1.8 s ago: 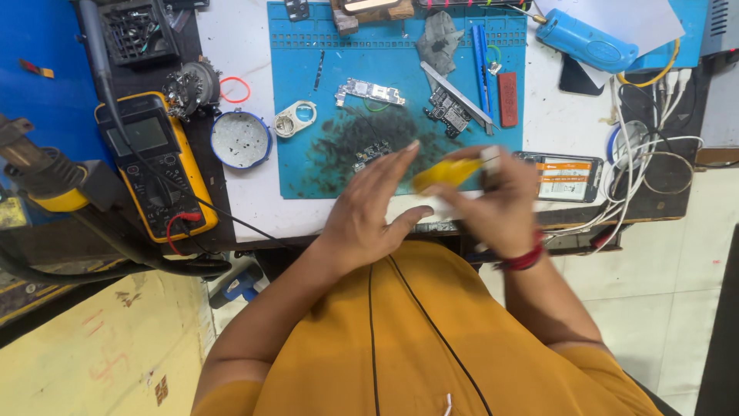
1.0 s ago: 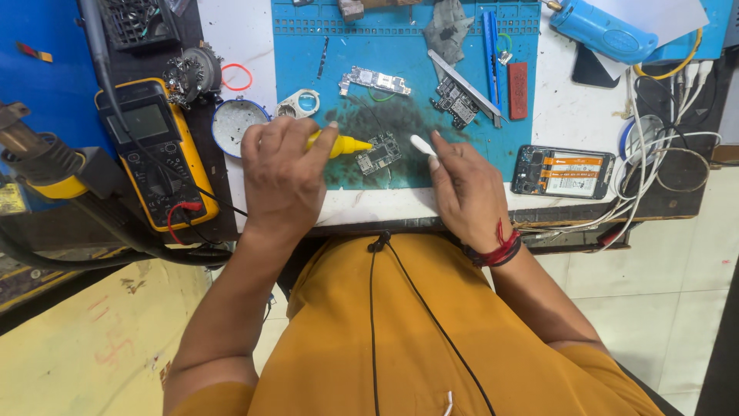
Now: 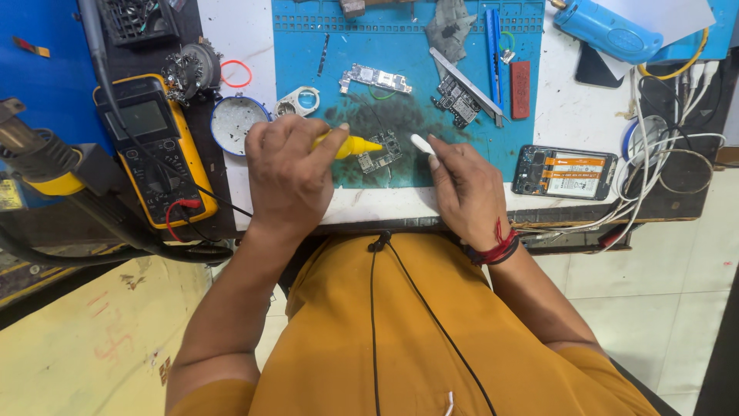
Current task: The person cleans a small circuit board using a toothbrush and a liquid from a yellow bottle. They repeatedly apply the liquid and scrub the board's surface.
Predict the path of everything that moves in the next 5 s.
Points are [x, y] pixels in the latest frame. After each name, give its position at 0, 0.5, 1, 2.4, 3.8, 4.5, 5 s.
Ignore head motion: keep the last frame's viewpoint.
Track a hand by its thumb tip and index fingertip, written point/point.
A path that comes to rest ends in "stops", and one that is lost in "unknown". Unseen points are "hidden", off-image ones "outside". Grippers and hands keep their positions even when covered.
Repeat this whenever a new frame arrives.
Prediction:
yellow squeeze bottle: [345, 146] [274, 57] [243, 23] stops
white and red toothbrush: [426, 147] [415, 157] [416, 152] [394, 149] [389, 158] [391, 149] [383, 158]
left hand: [321, 150]/[342, 129] [295, 74]/[265, 40] [308, 98]/[243, 63] [379, 170]/[372, 137] [382, 171]/[372, 137] [385, 171]/[377, 137] [385, 170]/[377, 133]
right hand: [435, 160]/[431, 137] [427, 168]/[422, 146] [423, 163]/[425, 146] [407, 155]/[395, 148] [417, 155]/[398, 151] [419, 147]/[400, 143] [410, 153]/[391, 149]

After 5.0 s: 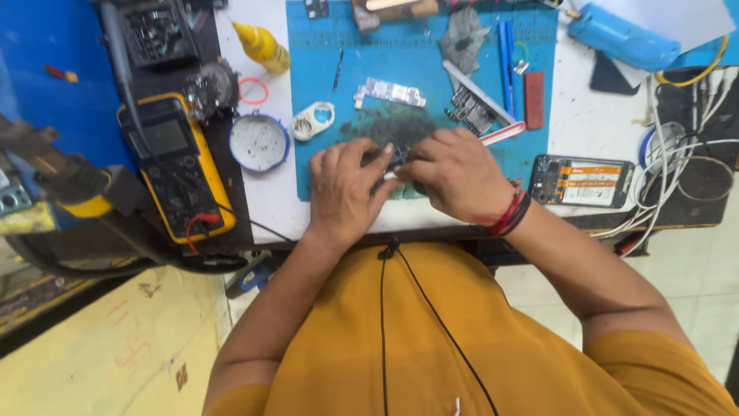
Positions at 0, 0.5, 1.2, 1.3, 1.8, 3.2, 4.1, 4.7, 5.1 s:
white and red toothbrush: [396, 173] [403, 174] [414, 170] [408, 161] [407, 166] [410, 157] [413, 169] [411, 173] [385, 181]
right hand: [423, 169]/[404, 165] [427, 170]/[410, 166] [436, 168]/[422, 163] [440, 167]/[420, 162] [435, 173]/[419, 167] [432, 163]/[419, 157] [434, 176]/[417, 167] [428, 180]/[413, 172] [417, 181]/[399, 172]

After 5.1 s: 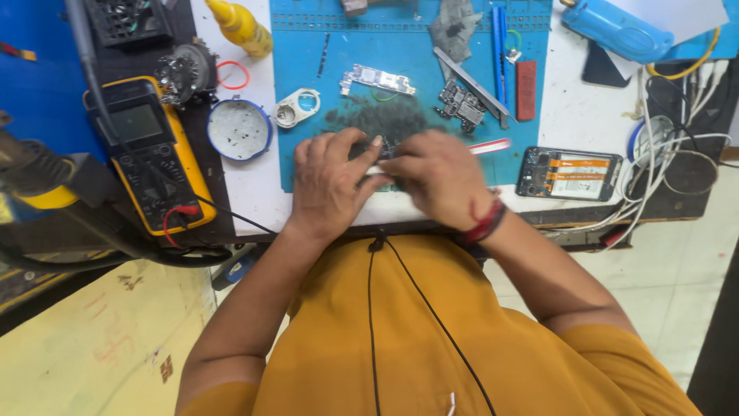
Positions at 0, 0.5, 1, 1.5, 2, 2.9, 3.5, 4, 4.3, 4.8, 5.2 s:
white and red toothbrush: [379, 170] [398, 159] [422, 147] [411, 161] [383, 163] [372, 156] [374, 154] [393, 154] [394, 151] [395, 166] [391, 166]
left hand: [389, 182]/[381, 143] [389, 182]/[379, 144] [385, 177]/[367, 128] [389, 180]/[393, 119] [390, 178]/[382, 116] stops
right hand: [412, 170]/[393, 161] [415, 168]/[405, 157] [434, 155]/[436, 144] [428, 168]/[424, 159] [415, 175]/[395, 164] [410, 168]/[391, 157] [414, 167]/[394, 158] [417, 162]/[397, 153] [421, 162]/[399, 154] [416, 170]/[399, 159] [416, 168]/[394, 157]

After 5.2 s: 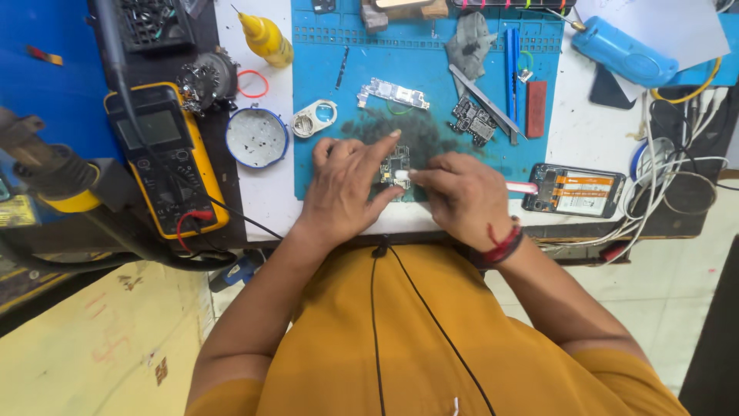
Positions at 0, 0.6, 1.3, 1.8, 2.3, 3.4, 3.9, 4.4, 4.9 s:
white and red toothbrush: [405, 174] [408, 169] [405, 164] [407, 173] [403, 162] [397, 164] [381, 164] [401, 160] [382, 159]
left hand: [401, 190]/[397, 129] [401, 189]/[388, 122] [401, 190]/[391, 126] [402, 191]/[392, 129] [400, 191]/[390, 130] [401, 191]/[392, 129] [399, 192]/[392, 127] [402, 192]/[391, 125] [400, 196]/[382, 120]
right hand: [429, 177]/[408, 166] [415, 175]/[421, 165] [409, 163]/[418, 157] [404, 170]/[414, 165] [407, 170]/[417, 163] [404, 171]/[411, 164] [400, 172]/[404, 164] [391, 164]/[401, 154] [392, 163]/[406, 155]

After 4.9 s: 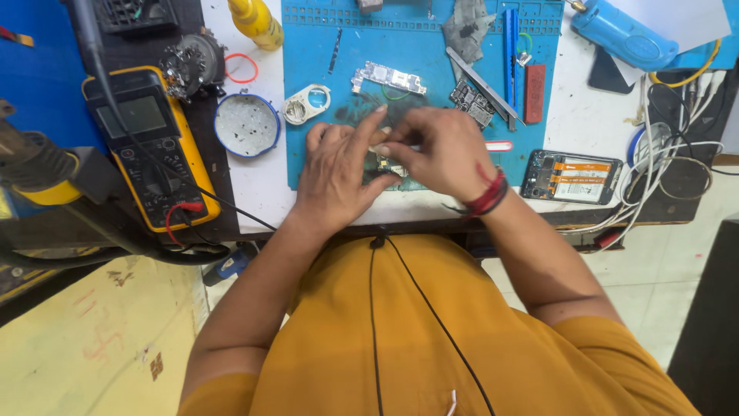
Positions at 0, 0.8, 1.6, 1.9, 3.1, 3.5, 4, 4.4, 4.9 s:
white and red toothbrush: [380, 148] [392, 163] [402, 162] [402, 164] [404, 154] [413, 159] [389, 168] [412, 165] [434, 154]
small dark circuit board: [390, 156] [397, 152] [394, 151] [395, 151] [396, 154] [396, 155] [392, 152] [401, 147] [405, 151]
left hand: [397, 186]/[381, 108] [398, 184]/[388, 112] [399, 179]/[392, 117] [398, 180]/[391, 118] [400, 179]/[391, 118] [399, 180]/[389, 120] [399, 180]/[392, 122] [397, 176]/[394, 122] [403, 176]/[396, 114]
right hand: [390, 153]/[404, 144] [393, 161]/[419, 151] [404, 161]/[430, 151] [407, 166]/[432, 157] [409, 162]/[439, 150] [423, 160]/[424, 151] [411, 171]/[407, 166] [423, 168]/[423, 163] [446, 160]/[452, 153]

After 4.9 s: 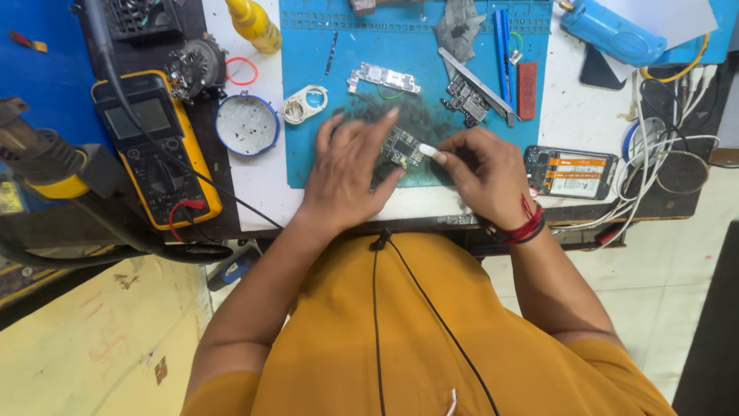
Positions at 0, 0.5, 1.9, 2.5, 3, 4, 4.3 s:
white and red toothbrush: [431, 151] [411, 151] [398, 153] [404, 149] [387, 148] [403, 151] [402, 150]
right hand: [443, 157]/[449, 150] [419, 155]/[422, 151] [409, 160]/[407, 155] [414, 160]/[415, 155] [407, 155]/[406, 150] [415, 152]/[414, 149] [417, 151]/[413, 148]

